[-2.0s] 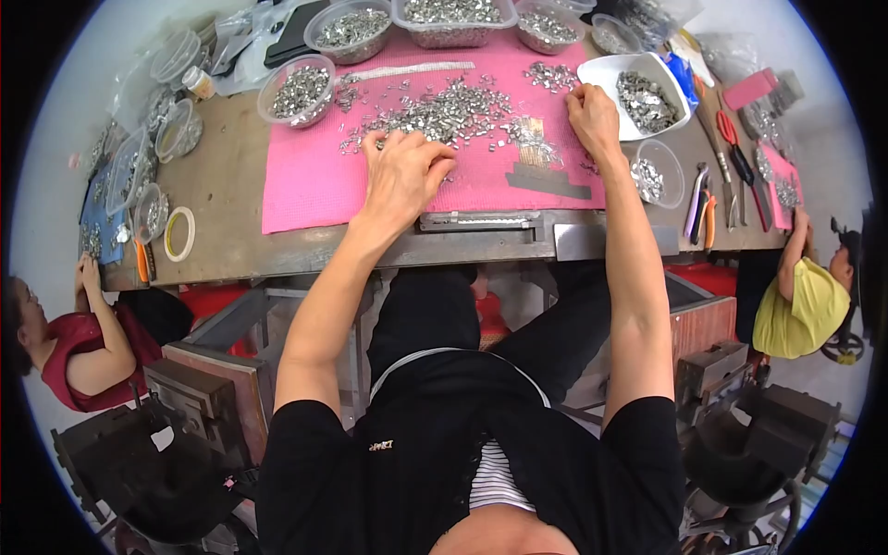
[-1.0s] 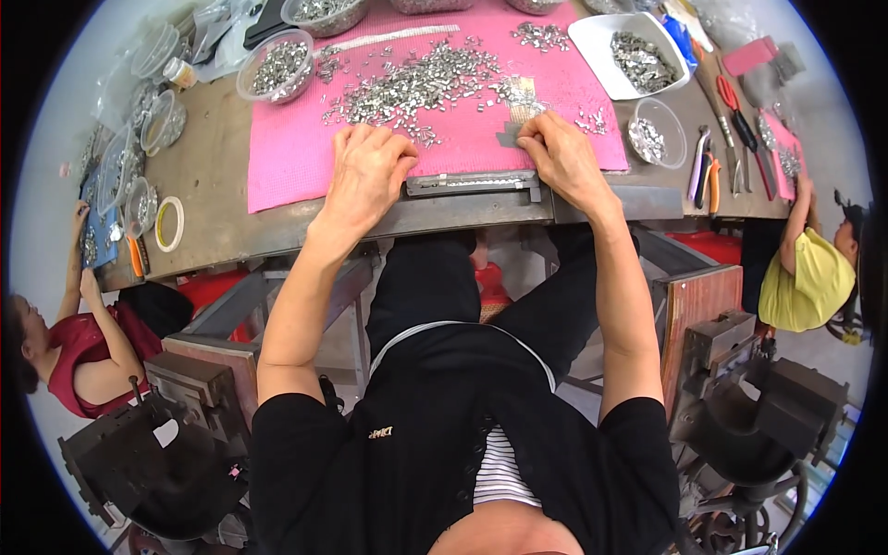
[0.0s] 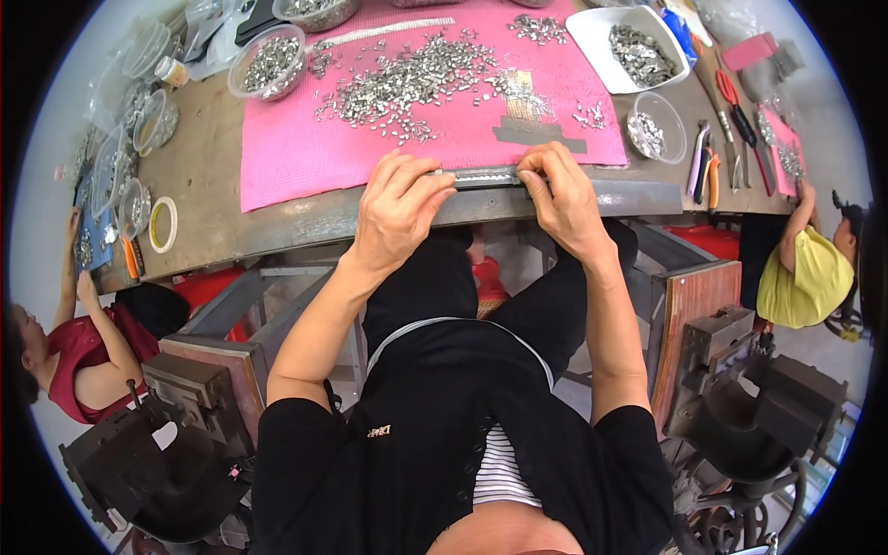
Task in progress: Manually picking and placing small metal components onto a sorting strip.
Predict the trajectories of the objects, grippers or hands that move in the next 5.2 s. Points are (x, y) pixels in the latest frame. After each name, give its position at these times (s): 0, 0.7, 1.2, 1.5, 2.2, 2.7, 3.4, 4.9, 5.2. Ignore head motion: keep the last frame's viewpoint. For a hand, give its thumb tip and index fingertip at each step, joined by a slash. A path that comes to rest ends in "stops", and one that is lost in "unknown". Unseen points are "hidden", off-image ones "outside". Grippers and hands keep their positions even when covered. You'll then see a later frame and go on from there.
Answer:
long steel sorting strip jig: (484, 178) (466, 178) (461, 179) (461, 179) (474, 178) (477, 178) (486, 180) (465, 178) (465, 178)
left hand: (445, 190)/(445, 173) (431, 158)/(427, 149) (424, 149)/(428, 143) (435, 145)/(432, 138) (433, 149)/(431, 143) (447, 173)/(444, 166) (455, 185)/(454, 177) (420, 147)/(423, 138) (424, 148)/(420, 141)
right hand: (523, 174)/(528, 168) (522, 171)/(520, 165) (449, 100)/(456, 96) (484, 116)/(490, 112) (517, 176)/(522, 168) (516, 180)/(518, 172) (479, 97)/(480, 93) (494, 140)/(498, 134) (500, 146)/(505, 141)

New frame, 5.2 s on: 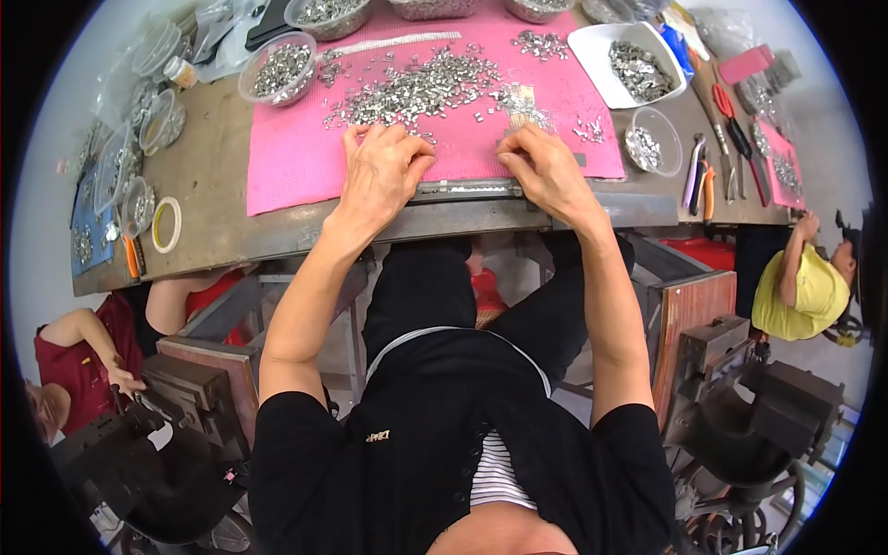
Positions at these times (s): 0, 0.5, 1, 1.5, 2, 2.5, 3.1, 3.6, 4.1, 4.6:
long steel sorting strip jig: (468, 189) (465, 189) (486, 188) (484, 190) (472, 191) (472, 191) (483, 189) (489, 190) (461, 188) (460, 191)
left hand: (427, 159)/(424, 153) (428, 158)/(427, 153) (458, 187)/(458, 180) (456, 188)/(455, 180) (437, 155)/(426, 150) (431, 146)/(426, 142) (462, 187)/(461, 179) (467, 195)/(469, 184) (428, 153)/(425, 142) (420, 149)/(421, 140)
right hand: (501, 159)/(506, 154) (510, 186)/(513, 181) (530, 171)/(526, 170) (520, 164)/(520, 160) (465, 105)/(464, 99) (462, 101)/(468, 98) (479, 145)/(478, 141) (502, 147)/(505, 142) (505, 186)/(508, 178) (505, 191)/(507, 184)

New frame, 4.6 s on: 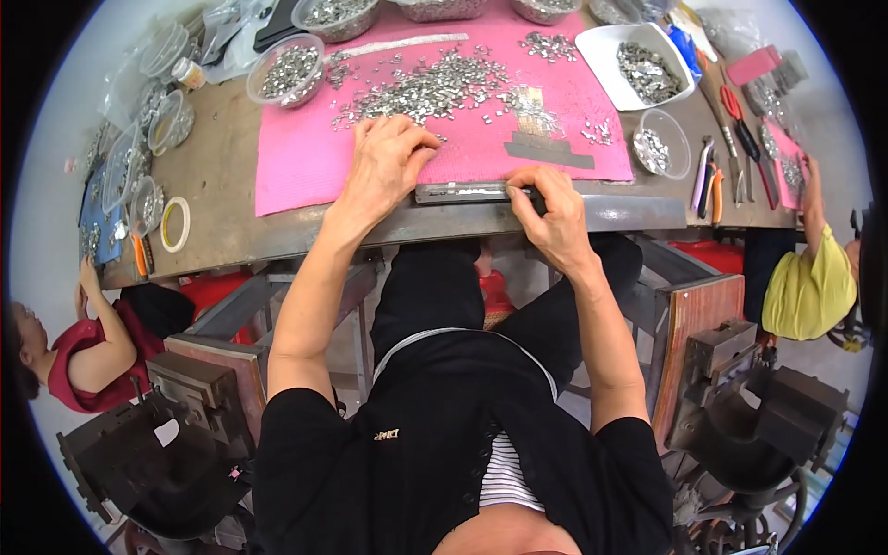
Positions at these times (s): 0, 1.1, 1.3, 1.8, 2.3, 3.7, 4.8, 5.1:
long steel sorting strip jig: (469, 193) (486, 193) (486, 193) (486, 193) (498, 191) (508, 192) (473, 191) (471, 191)
left hand: (429, 151)/(430, 142) (452, 146)/(452, 140) (450, 145)/(447, 139) (472, 171)/(473, 166) (480, 191)/(481, 183) (494, 192)/(495, 182) (447, 137)/(443, 132) (448, 138)/(445, 133)
right hand: (514, 193)/(516, 186) (557, 149)/(557, 143) (572, 135)/(572, 130) (564, 134)/(572, 134) (559, 144)/(565, 144) (572, 129)/(569, 120) (526, 186)/(530, 182) (521, 189)/(525, 184)

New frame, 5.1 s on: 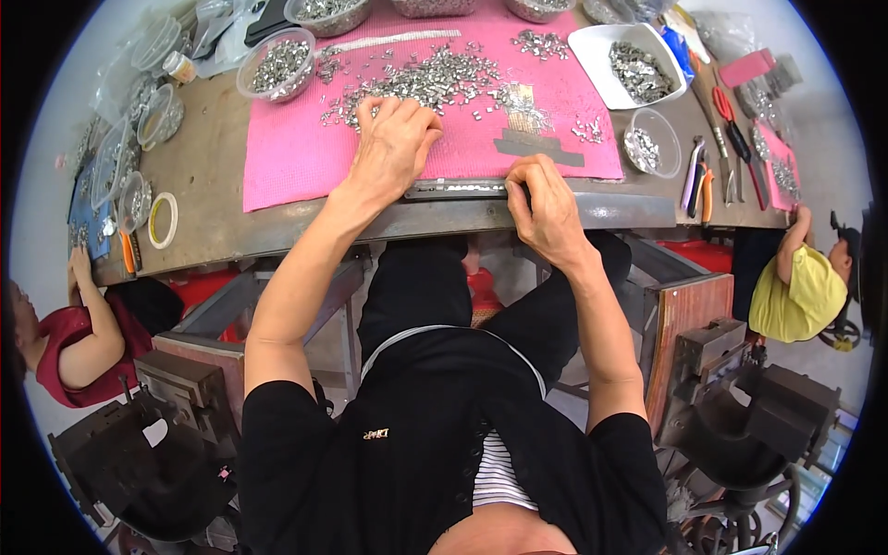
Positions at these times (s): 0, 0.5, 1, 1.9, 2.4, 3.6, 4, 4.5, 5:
long steel sorting strip jig: (461, 187) (488, 189) (494, 189) (478, 189) (478, 189) (494, 189) (500, 189) (580, 219) (719, 366)
left hand: (438, 134)/(435, 129) (475, 185)/(474, 178) (475, 192)/(477, 184) (425, 139)/(420, 137) (457, 157)/(453, 153) (485, 185)/(482, 179) (479, 200)/(481, 174) (507, 197)/(517, 173) (719, 327)/(728, 327)
right hand: (510, 186)/(515, 181) (516, 189)/(515, 172) (526, 184)/(526, 174) (561, 128)/(556, 121) (553, 131)/(554, 126) (531, 168)/(527, 158) (526, 173)/(525, 158) (591, 261)/(614, 228) (680, 379)/(690, 398)

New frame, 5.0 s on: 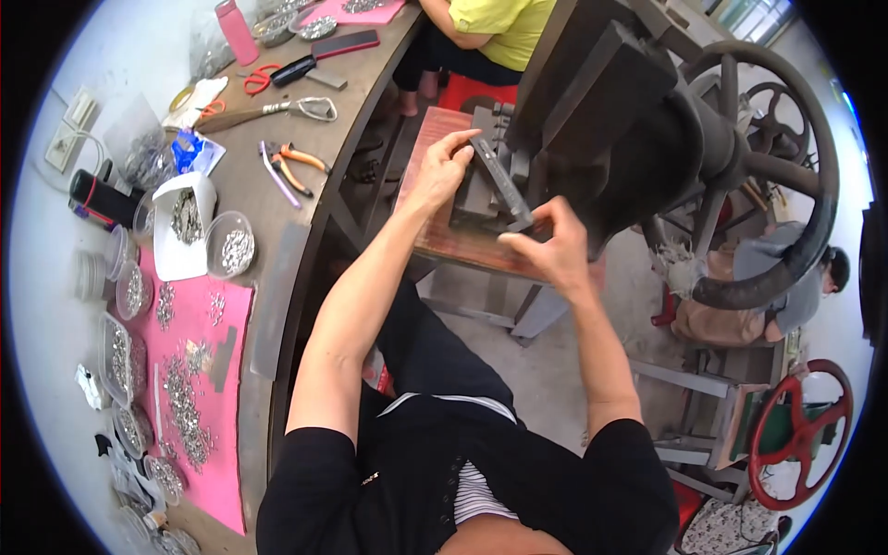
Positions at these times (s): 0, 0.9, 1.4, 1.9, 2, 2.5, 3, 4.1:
long steel sorting strip jig: (499, 179) (509, 181) (510, 166) (513, 165) (514, 165) (523, 172) (384, 262) (251, 398)
dark iron press handwheel: (742, 173) (741, 182) (738, 174) (742, 176) (740, 173) (743, 178) (742, 230) (742, 230)
left hand: (470, 152)/(479, 134) (519, 237)/(494, 160) (533, 218)/(510, 144) unknown
right hand: (501, 238)/(537, 223) (781, 236)/(784, 241) (797, 230)/(797, 233) (804, 207)/(810, 216) (773, 253)/(791, 258) unknown

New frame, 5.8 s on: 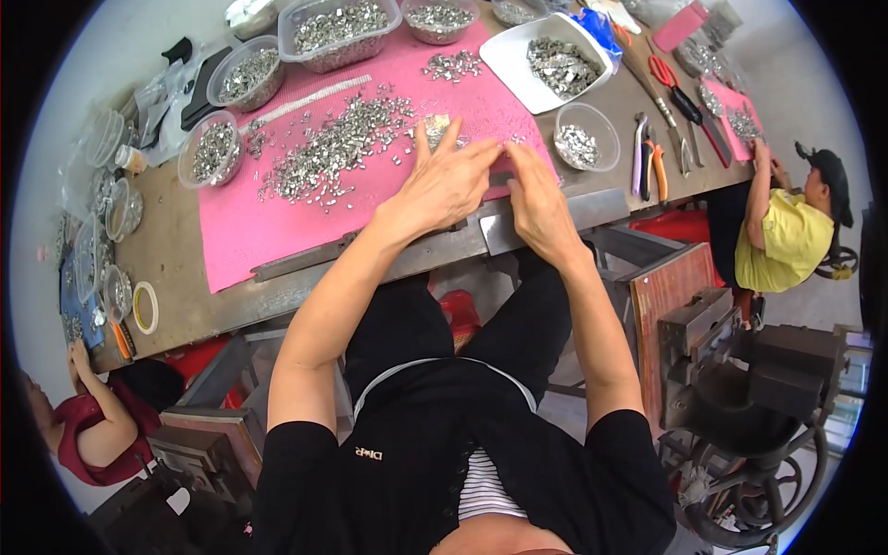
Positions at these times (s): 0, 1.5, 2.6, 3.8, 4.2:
left hand: (481, 171)/(498, 140) (471, 184)/(473, 178) (457, 173)/(457, 169) (418, 180)/(420, 178) (418, 189)/(419, 184)
right hand: (513, 180)/(511, 139) (495, 173)/(502, 167) (486, 192)/(490, 185) (510, 171)/(512, 167) (479, 194)/(482, 188)

